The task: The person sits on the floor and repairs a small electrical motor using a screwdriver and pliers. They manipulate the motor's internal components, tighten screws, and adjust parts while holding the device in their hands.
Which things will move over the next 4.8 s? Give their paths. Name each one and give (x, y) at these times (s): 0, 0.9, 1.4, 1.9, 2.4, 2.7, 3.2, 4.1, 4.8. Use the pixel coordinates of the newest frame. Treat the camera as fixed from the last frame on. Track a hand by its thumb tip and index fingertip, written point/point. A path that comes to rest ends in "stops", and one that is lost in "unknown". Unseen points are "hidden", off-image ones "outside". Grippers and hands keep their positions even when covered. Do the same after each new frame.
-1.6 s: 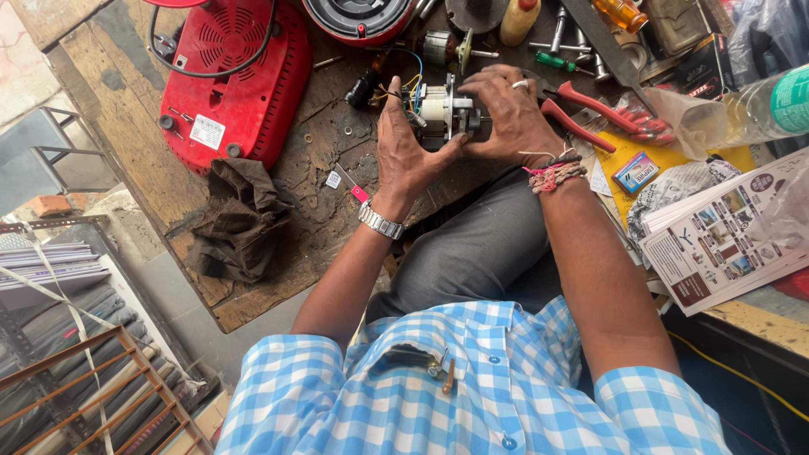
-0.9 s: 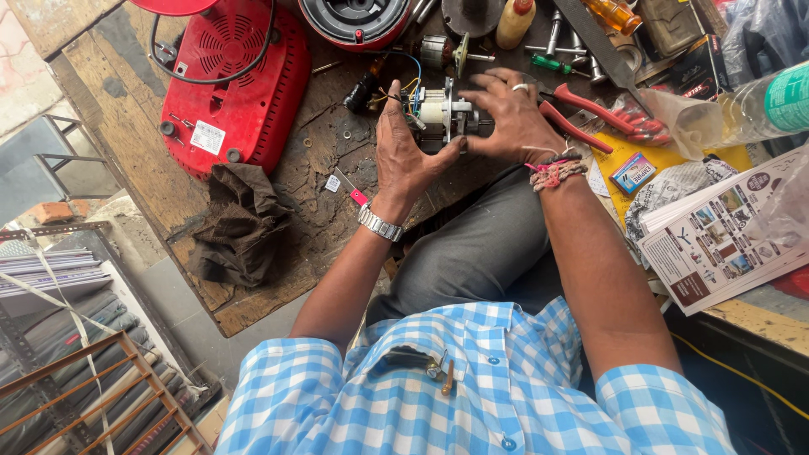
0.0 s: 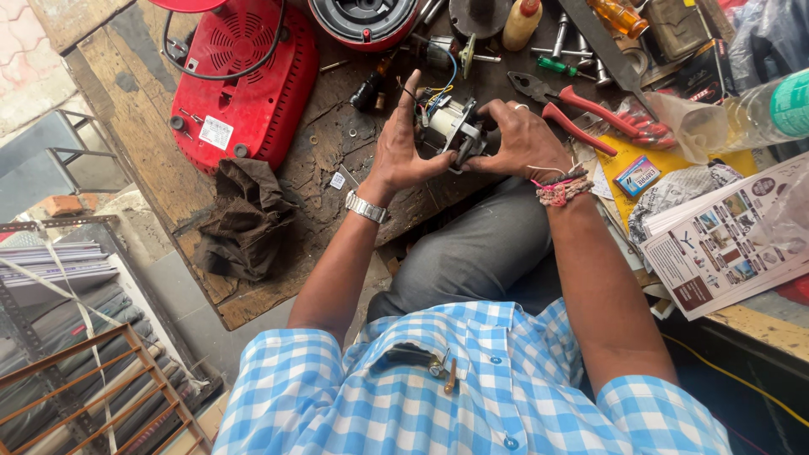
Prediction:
long thin screw: (334, 64) (334, 64) (334, 64) (334, 64) (334, 64) (334, 64) (387, 83) (476, 115) (474, 129)
left hand: (450, 157)/(410, 69) (407, 135)/(359, 60) (362, 124)/(362, 118) (288, 187)/(222, 178) (303, 216)/(252, 203) (298, 175)/(262, 142) (333, 77)/(337, 68) (450, 145)/(427, 118) (450, 161)/(418, 117)
right hand: (467, 164)/(483, 114) (454, 162)/(485, 118) (509, 111)/(531, 86) (508, 112)/(526, 86) (508, 112)/(521, 90) (504, 114)/(516, 93) (505, 115)/(512, 102) (488, 128)/(496, 119) (487, 135)/(490, 133)

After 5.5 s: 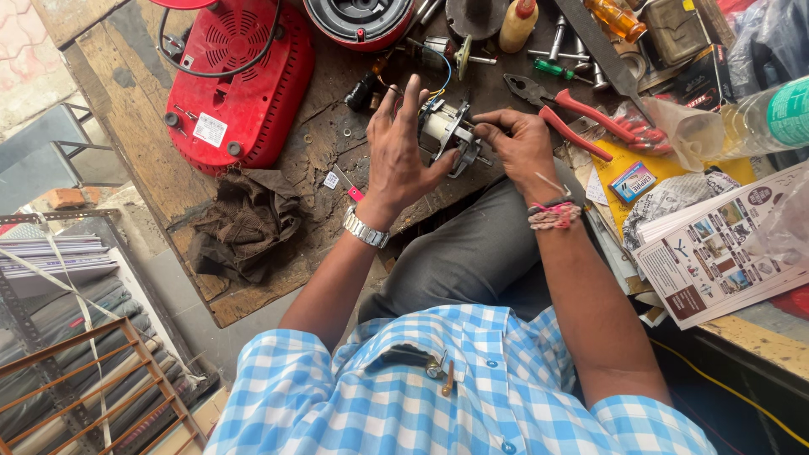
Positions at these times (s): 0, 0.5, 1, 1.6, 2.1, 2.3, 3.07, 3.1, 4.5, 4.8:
left hand: (453, 155)/(408, 78) (441, 152)/(413, 66) (437, 150)/(412, 62) (431, 146)/(421, 86) (444, 154)/(414, 73) (456, 159)/(417, 72) (455, 153)/(415, 75) (455, 153)/(416, 76) (452, 160)/(414, 83) (450, 160)/(412, 82)
right hand: (475, 130)/(474, 121) (462, 128)/(467, 125) (462, 133)/(470, 125) (460, 122)/(460, 110) (454, 121)/(458, 107) (456, 121)/(457, 105) (452, 118)/(461, 118) (453, 118)/(461, 119) (456, 127)/(464, 125) (452, 126)/(461, 123)

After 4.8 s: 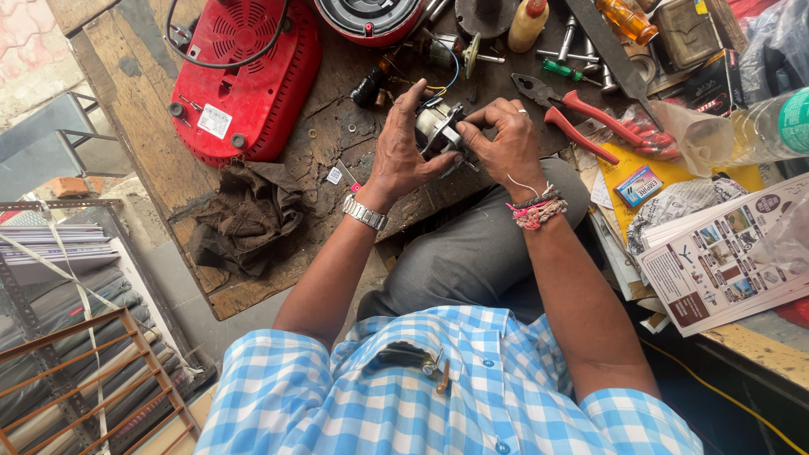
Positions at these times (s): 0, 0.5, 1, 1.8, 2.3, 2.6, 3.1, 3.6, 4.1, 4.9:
small electric motor with wires: (440, 131) (444, 133) (443, 136) (441, 135) (440, 137) (432, 138) (439, 140) (444, 136) (441, 140) (445, 153)
left hand: (456, 161)/(420, 81) (457, 163)/(437, 95) (456, 163)/(447, 111) (377, 102)/(314, 65) (429, 134)/(402, 115) (418, 127)/(407, 121) (415, 125)/(433, 118) (422, 131)/(421, 103) (414, 138)/(415, 106) (424, 161)/(413, 107)
right hand: (459, 126)/(468, 124) (456, 127)/(471, 123) (459, 120)/(476, 114) (438, 178)/(473, 103) (436, 180)/(466, 109) (436, 176)/(457, 109) (433, 173)/(455, 120) (435, 171)/(472, 118) (444, 195)/(483, 122) (569, 161)/(582, 133)

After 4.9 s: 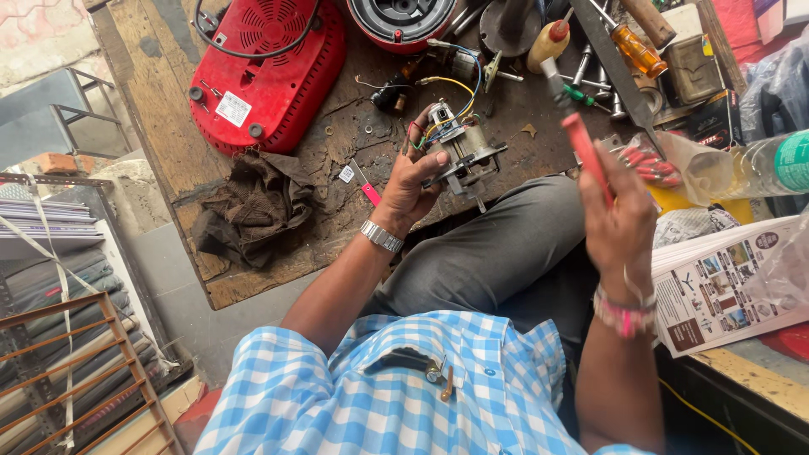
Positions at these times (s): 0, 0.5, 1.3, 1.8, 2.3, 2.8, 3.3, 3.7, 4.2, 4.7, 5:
red-handled pliers: (580, 136) (540, 171) (588, 141) (588, 128) stops
left hand: (444, 159)/(435, 107) (447, 160)/(437, 108) (437, 132)/(446, 121) (447, 135)/(452, 130) (452, 138)/(456, 136) (445, 141)/(448, 133) (439, 140)/(446, 137) (434, 137)/(454, 136) (431, 140)/(455, 141) (438, 134)/(458, 135) (444, 143)/(464, 143)
right hand: (584, 173)/(598, 147) (553, 225)/(561, 190) (592, 183)/(605, 153) (504, 165)/(509, 151) (488, 152)/(496, 146) (487, 156)/(499, 153) (473, 166)/(502, 142) (462, 185)/(487, 145) (447, 185)/(500, 139) (452, 185)/(496, 141) (457, 188)/(495, 142)

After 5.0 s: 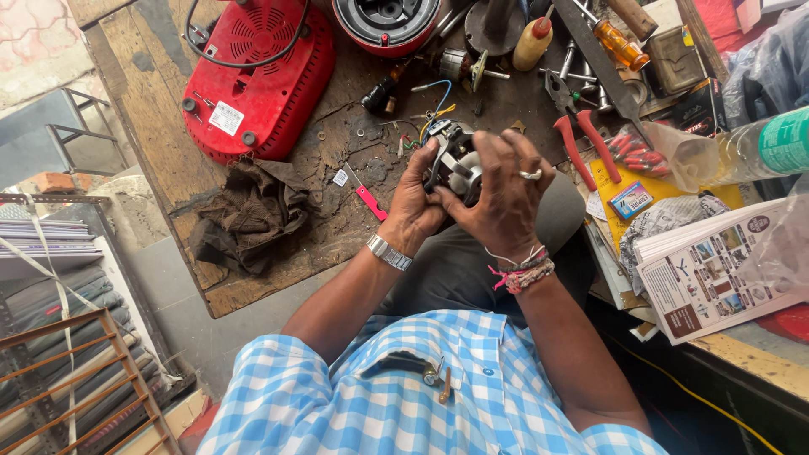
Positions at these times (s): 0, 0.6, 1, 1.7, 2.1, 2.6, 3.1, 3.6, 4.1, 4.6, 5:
steel socket wrench rod: (454, 21) (454, 21) (454, 21) (454, 21) (454, 21) (454, 21) (454, 21) (454, 21) (454, 21) (454, 21) (469, 42)
left hand: (431, 142)/(451, 141) (431, 133)/(437, 128) (428, 135)/(442, 133) (431, 132)/(438, 130) (444, 139)/(438, 121) (437, 138)/(436, 129) (435, 139)/(435, 125) (436, 137)/(441, 128) (436, 137)/(440, 128) (434, 135)/(438, 121) (429, 142)/(428, 126)
right hand: (446, 186)/(480, 138) (441, 173)/(495, 129) (446, 179)/(478, 133) (439, 175)/(484, 133) (505, 141)/(521, 128) (502, 146)/(513, 132) (501, 147)/(512, 133) (503, 146)/(514, 133) (502, 146)/(513, 133) (507, 90)/(504, 79) (450, 27)/(452, 26)

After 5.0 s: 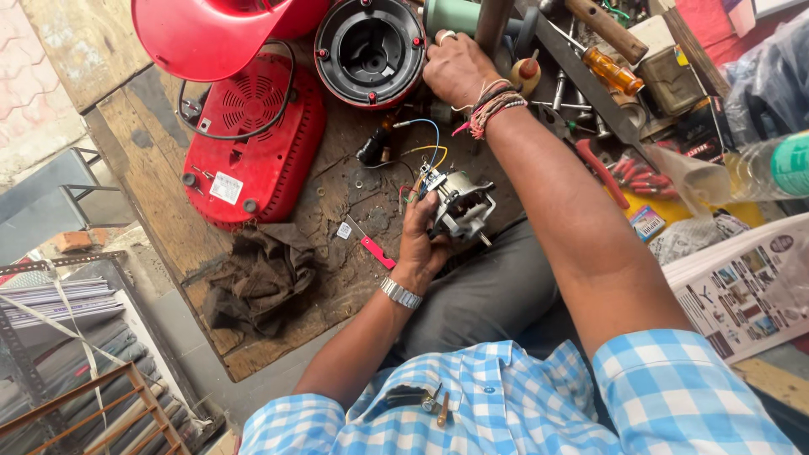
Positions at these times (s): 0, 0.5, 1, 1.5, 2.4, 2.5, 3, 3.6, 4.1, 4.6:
steel socket wrench rod: (464, 89) (488, 118) (513, 148) (516, 153) (522, 162) (538, 182) (500, 226) (493, 224) (513, 218) (495, 220)
left hand: (431, 196)/(428, 176) (433, 189)/(430, 169) (426, 181)/(432, 176) (428, 184)/(442, 180) (421, 182)/(441, 177) (422, 182)/(441, 177) (428, 184)/(440, 180) stops
right hand: (441, 72)/(443, 70) (431, 68)/(428, 59) (530, 158)/(534, 156) (504, 198)/(502, 196) (522, 176)/(533, 170) (531, 180)/(541, 175) (495, 229)/(503, 217) (492, 226)/(502, 220) (516, 220)/(521, 207) (502, 229)/(504, 214)

